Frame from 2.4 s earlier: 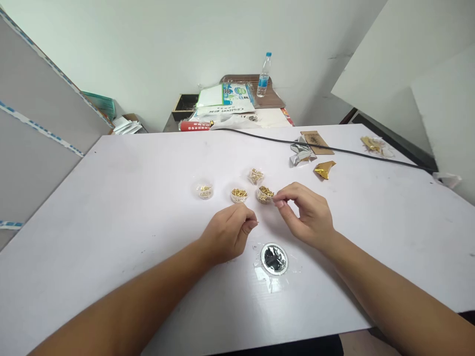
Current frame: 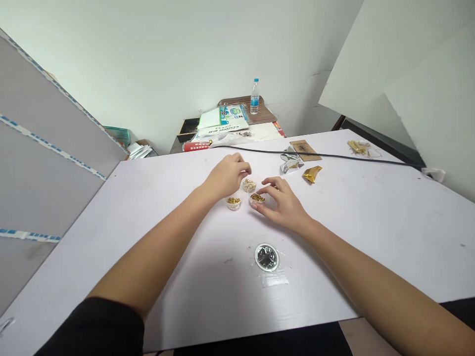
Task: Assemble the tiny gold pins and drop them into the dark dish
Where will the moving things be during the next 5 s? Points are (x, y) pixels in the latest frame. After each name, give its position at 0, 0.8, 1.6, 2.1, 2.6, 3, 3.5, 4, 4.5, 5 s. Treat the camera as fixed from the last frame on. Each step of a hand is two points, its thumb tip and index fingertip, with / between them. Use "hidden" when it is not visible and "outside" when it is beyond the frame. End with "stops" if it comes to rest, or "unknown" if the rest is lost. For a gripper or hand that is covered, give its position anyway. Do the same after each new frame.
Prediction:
clear plastic cup of gold pin sleeves: (257, 201) (257, 201) (260, 209) (261, 213) stops
thin gold pin: hidden hidden hidden hidden (246, 241) (240, 233) (232, 224) (238, 228) stops
tiny gold pin sleeve: hidden hidden hidden hidden hidden (253, 214) (236, 233) (241, 229) stops
left hand: (243, 174)/(249, 177) (248, 183)/(254, 185) (254, 164)/(253, 166) (245, 237)/(243, 246) (244, 232)/(241, 240) (237, 222)/(235, 233) (228, 215)/(227, 226) (238, 221)/(235, 229) stops
right hand: (254, 205)/(256, 196) (253, 218)/(259, 204) (264, 199)/(267, 212) (269, 211)/(266, 214) (267, 209)/(266, 213) (254, 214)/(253, 216) (237, 229)/(240, 236) (246, 228)/(242, 235) stops

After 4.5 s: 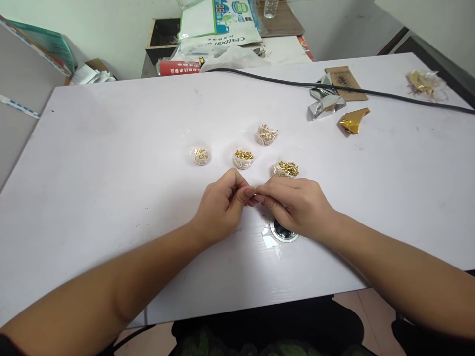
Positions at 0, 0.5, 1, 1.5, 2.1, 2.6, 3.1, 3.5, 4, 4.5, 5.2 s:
thin gold pin: (254, 195) (254, 195) hidden hidden hidden hidden (252, 190) (254, 194) (258, 201) (263, 199) (263, 199)
left hand: (256, 185)/(245, 196) (256, 186)/(246, 196) (254, 188)/(245, 198) (255, 187)/(245, 198) (247, 190)/(245, 201) (251, 188)/(244, 203) (247, 184)/(248, 188) (259, 187)/(251, 194) (266, 184)/(251, 210) (272, 194)/(264, 205) (270, 196)/(259, 213)
right hand: (264, 195)/(256, 203) (268, 195)/(258, 205) (263, 198)/(256, 204) (264, 198)/(270, 211) (262, 198)/(277, 214) (260, 198)/(267, 211) (262, 193)/(255, 197) (265, 192)/(267, 204) (266, 197)/(277, 221) (269, 180)/(287, 211) (267, 186)/(289, 213)

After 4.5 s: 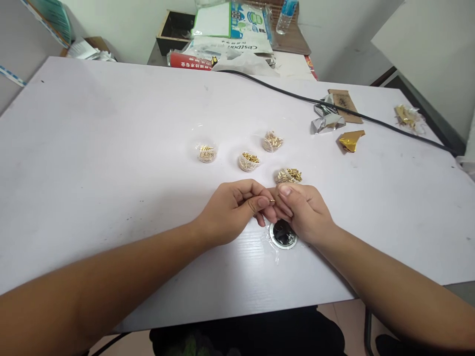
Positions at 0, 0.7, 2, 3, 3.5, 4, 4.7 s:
thin gold pin: (272, 202) (273, 202) hidden (259, 184) stops
left hand: (281, 198)/(271, 208) (281, 200)/(265, 216) (262, 203)/(255, 213) (261, 186)/(249, 199) stops
right hand: (281, 184)/(293, 216) (277, 190)/(294, 219) (266, 195)/(282, 218) (269, 206)/(266, 204) (265, 206)/(265, 201) (267, 211)/(275, 213) (271, 192)/(266, 187)

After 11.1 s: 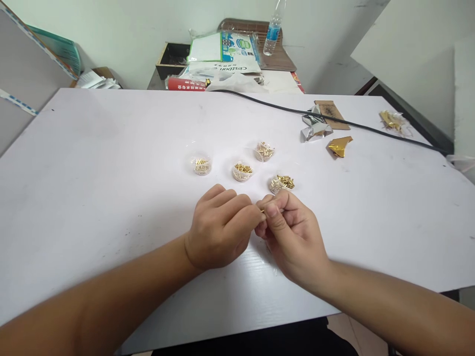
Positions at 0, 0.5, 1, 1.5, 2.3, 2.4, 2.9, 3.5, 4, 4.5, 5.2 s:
thin gold pin: (263, 211) (261, 211) (258, 211) (251, 203) (253, 201) (253, 201) (254, 202) (257, 207) (258, 211) (260, 217) (261, 212)
tiny gold pin sleeve: hidden hidden hidden (255, 202) (255, 201) (255, 201) (256, 203) (259, 205) (260, 210) (263, 217) hidden
left hand: (254, 208)/(250, 228) (256, 209)/(244, 231) (253, 204)/(242, 224) (247, 201)/(247, 210) (246, 199)/(249, 205) (246, 199)/(249, 205) (250, 201)/(248, 206) (250, 206)/(250, 213) (255, 211)/(252, 221) (265, 218)/(250, 229) (253, 214)/(255, 225)
right hand: (268, 203)/(273, 223) (262, 203)/(268, 219) (260, 201)/(263, 214) (259, 195)/(258, 205) (259, 202)/(255, 200) (260, 202)/(255, 198) (257, 204)/(256, 200) (260, 201)/(262, 206) (264, 204)/(263, 212) (274, 209)/(261, 223) (275, 209)/(258, 222)

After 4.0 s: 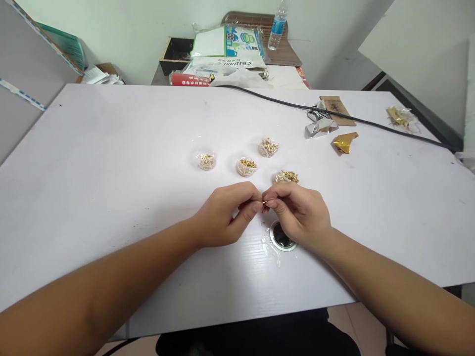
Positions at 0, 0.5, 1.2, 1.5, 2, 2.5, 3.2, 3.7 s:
thin gold pin: (263, 204) (265, 209) (266, 205) (262, 202) (255, 196) (248, 191) (267, 150) (254, 152)
left hand: (260, 204)/(257, 214) (270, 210)/(255, 221) (258, 207)/(260, 218) (256, 203)/(255, 215) (257, 204)/(252, 216) (242, 190)/(243, 198) (262, 145)/(255, 154) (247, 147)/(249, 150)
right hand: (269, 197)/(267, 205) (279, 202)/(266, 215) (280, 203)/(263, 214) (276, 200)/(265, 211) (267, 201)/(264, 212) (299, 195)/(299, 198) (338, 154)/(332, 164) (324, 164)/(318, 161)

